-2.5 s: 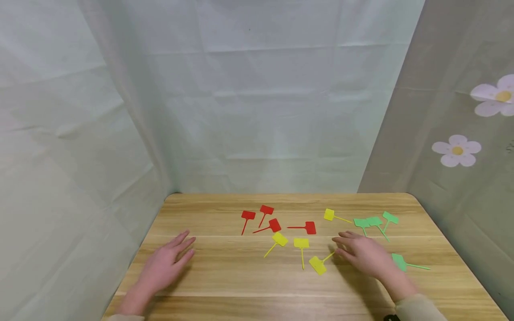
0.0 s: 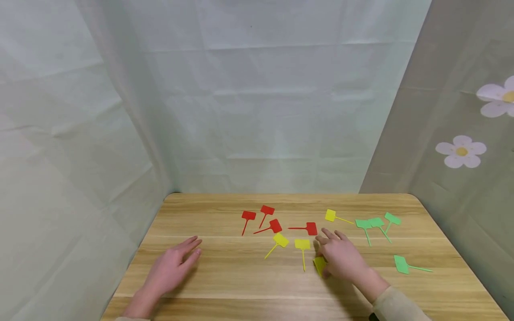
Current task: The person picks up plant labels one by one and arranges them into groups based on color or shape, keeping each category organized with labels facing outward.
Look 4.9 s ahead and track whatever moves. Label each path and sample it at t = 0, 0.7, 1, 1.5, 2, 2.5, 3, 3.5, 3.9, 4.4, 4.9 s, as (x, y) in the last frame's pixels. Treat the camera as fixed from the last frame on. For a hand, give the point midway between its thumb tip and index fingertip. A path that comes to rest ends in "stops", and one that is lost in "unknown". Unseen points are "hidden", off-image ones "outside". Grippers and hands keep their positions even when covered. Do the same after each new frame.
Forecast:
yellow plant label: (320, 266) (323, 266) (325, 267) (311, 256) (254, 251) (213, 246) (197, 253) (201, 254) stops
left hand: (192, 246) (190, 246) (188, 245) (185, 245) (180, 241) (167, 233) (167, 235) (169, 238) (169, 238) (170, 239) (174, 243)
right hand: (316, 270) (319, 265) (320, 265) (306, 255) (250, 252) (209, 248) (193, 256) (197, 258) (202, 254) stops

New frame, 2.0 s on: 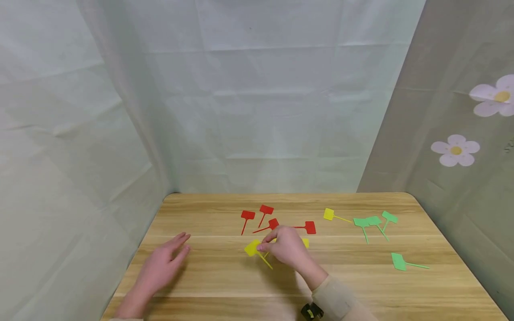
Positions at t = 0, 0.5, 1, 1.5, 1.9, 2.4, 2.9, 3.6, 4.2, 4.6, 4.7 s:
yellow plant label: (254, 249) (214, 244) (197, 252) (201, 253) (202, 253) (201, 254) (201, 254) (206, 256) stops
left hand: (180, 241) (167, 232) (167, 234) (169, 237) (169, 237) (170, 238) (174, 243) (188, 259) (192, 267) stops
right hand: (250, 250) (209, 247) (193, 255) (197, 257) (202, 253) (202, 253) (201, 252) (228, 256) (266, 253) (276, 250) (279, 249)

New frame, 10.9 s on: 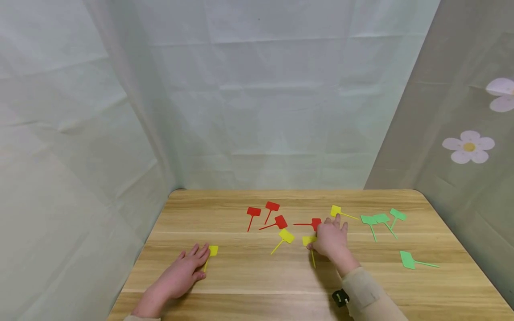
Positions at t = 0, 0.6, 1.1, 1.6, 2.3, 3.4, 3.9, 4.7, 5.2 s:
yellow plant label: (309, 242) (310, 241) (310, 241) (310, 241) (311, 245) (252, 244) (229, 251) stops
right hand: (305, 246) (306, 245) (304, 243) (304, 244) (307, 243) (251, 242) (226, 248) (223, 250) (222, 250)

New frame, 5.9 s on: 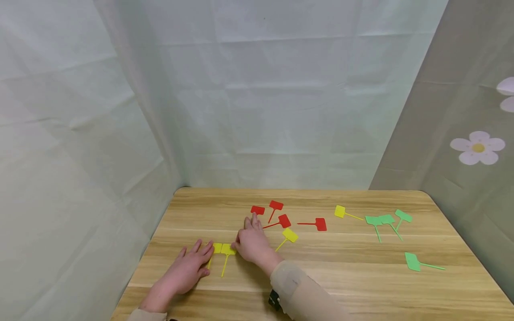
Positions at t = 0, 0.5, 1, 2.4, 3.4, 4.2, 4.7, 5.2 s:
left hand: (203, 261) (203, 261) (202, 261) (218, 262) stops
right hand: (226, 248) (227, 249) (226, 247) (247, 236) (269, 234) (285, 240) stops

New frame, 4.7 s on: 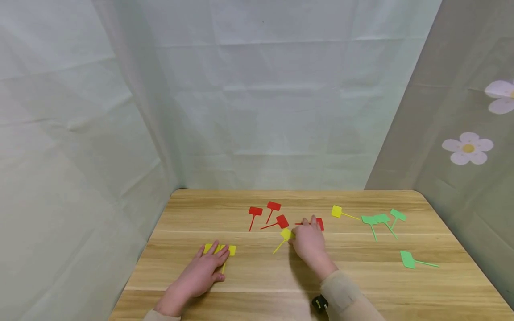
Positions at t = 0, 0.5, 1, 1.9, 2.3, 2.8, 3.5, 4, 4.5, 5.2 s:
yellow plant label: (286, 235) (287, 236) (286, 235) (287, 235) (289, 235) (289, 237) (281, 243) (280, 237) (268, 240) (248, 250)
right hand: (283, 238) (283, 238) (277, 236) (279, 237) (281, 241) (280, 242) (276, 241) (273, 234) (262, 236) (238, 247)

